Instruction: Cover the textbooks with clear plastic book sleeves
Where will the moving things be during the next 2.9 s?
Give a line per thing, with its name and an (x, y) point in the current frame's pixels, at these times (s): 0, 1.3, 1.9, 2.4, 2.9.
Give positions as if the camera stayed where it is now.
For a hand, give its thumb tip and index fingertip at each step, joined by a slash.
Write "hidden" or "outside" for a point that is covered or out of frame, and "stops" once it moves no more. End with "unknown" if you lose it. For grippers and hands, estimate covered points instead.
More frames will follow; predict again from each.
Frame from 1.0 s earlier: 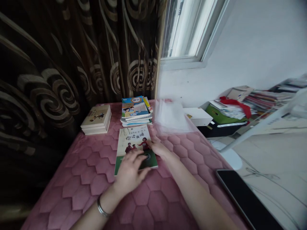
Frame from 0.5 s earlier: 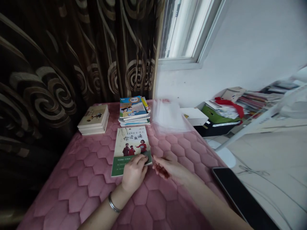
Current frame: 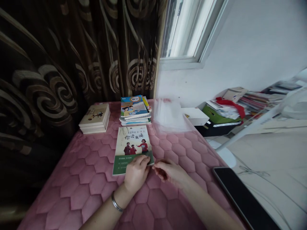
left hand: (145, 164)/(150, 159) (139, 163)/(138, 150) (133, 145)/(135, 138) (114, 136)/(113, 133) (123, 137)/(122, 138)
right hand: (155, 166)/(154, 170) (147, 146)/(147, 145) (139, 136)/(139, 129) (138, 141)/(138, 134) (144, 140)/(144, 133)

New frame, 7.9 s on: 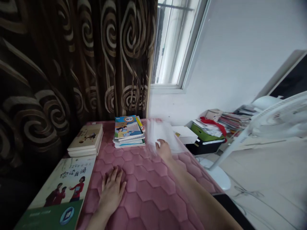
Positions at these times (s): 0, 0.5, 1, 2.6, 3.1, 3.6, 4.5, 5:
clear plastic book sleeve: (162, 135) (158, 137) (139, 193) (124, 192) (136, 194) (136, 190) (132, 189) (132, 189)
left hand: (122, 182)/(121, 171) (122, 182)/(122, 171) (119, 176)/(120, 168) (123, 179)/(121, 178) (98, 187)/(97, 174) (154, 225)/(158, 195) (156, 228)/(156, 196) (150, 221)/(153, 194)
right hand: (157, 143)/(156, 140) (160, 136)/(158, 134) (150, 164)/(147, 163) (138, 180)/(136, 166) (173, 175)/(167, 174) unknown

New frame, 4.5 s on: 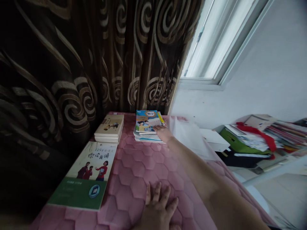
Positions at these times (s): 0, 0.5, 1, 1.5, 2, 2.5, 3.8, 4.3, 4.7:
clear plastic book sleeve: (161, 179) (161, 179) (161, 179) (161, 179) (166, 194) (162, 199) (164, 195) stops
blue math textbook: (148, 121) (150, 122) (167, 192) (168, 194) (198, 184) (184, 194) hidden (190, 199) (186, 198)
left hand: (176, 229)/(180, 198) (170, 220)/(174, 194) (139, 174)/(141, 169) (140, 177)/(141, 165) (150, 191)/(148, 172) (142, 190)/(144, 173) outside/(208, 217) (155, 196)/(160, 179) (156, 195)/(155, 178)
right hand: (157, 133)/(153, 129) (160, 135)/(156, 134) (189, 198)/(181, 193) (176, 171)/(173, 175) (206, 159)/(197, 159) (188, 167)/(182, 164) unknown

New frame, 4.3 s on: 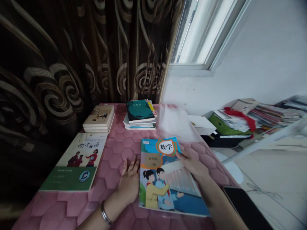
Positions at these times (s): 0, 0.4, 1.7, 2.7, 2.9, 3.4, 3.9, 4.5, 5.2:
clear plastic book sleeve: (140, 171) (140, 170) (143, 173) (143, 176) (143, 177) (143, 179) (143, 168) stops
blue math textbook: (168, 174) (167, 174) (169, 179) (171, 177) (171, 177) (173, 180) (166, 163) stops
left hand: (141, 176)/(146, 161) (142, 174)/(142, 161) (148, 194)/(144, 162) (149, 193)/(143, 162) (149, 192)/(143, 162) (151, 196)/(144, 164) (150, 174)/(144, 152) (150, 175)/(144, 153) (150, 178)/(144, 153)

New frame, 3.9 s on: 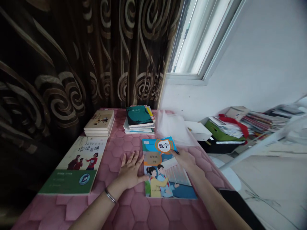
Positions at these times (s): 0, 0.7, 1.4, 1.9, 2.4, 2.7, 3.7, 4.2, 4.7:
clear plastic book sleeve: (143, 169) (143, 167) (143, 168) (143, 168) (142, 168) (142, 168) (138, 171) (139, 169) (145, 161)
blue math textbook: (165, 167) (164, 168) (164, 168) (164, 168) (164, 168) (164, 169) (165, 199) hidden hidden
left hand: (149, 177)/(143, 156) (150, 179)/(143, 156) (150, 181)/(143, 157) (150, 181)/(143, 157) (148, 180)/(143, 157) (148, 181)/(143, 157) (138, 184)/(147, 168) (123, 151)/(120, 145) (132, 134)/(133, 134)

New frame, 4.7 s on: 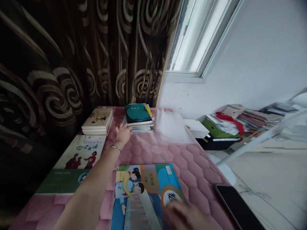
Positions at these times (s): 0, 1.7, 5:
blue math textbook: hidden (153, 200) (145, 196)
left hand: (131, 133)/(132, 133) outside/(115, 214) (139, 221)/(145, 209)

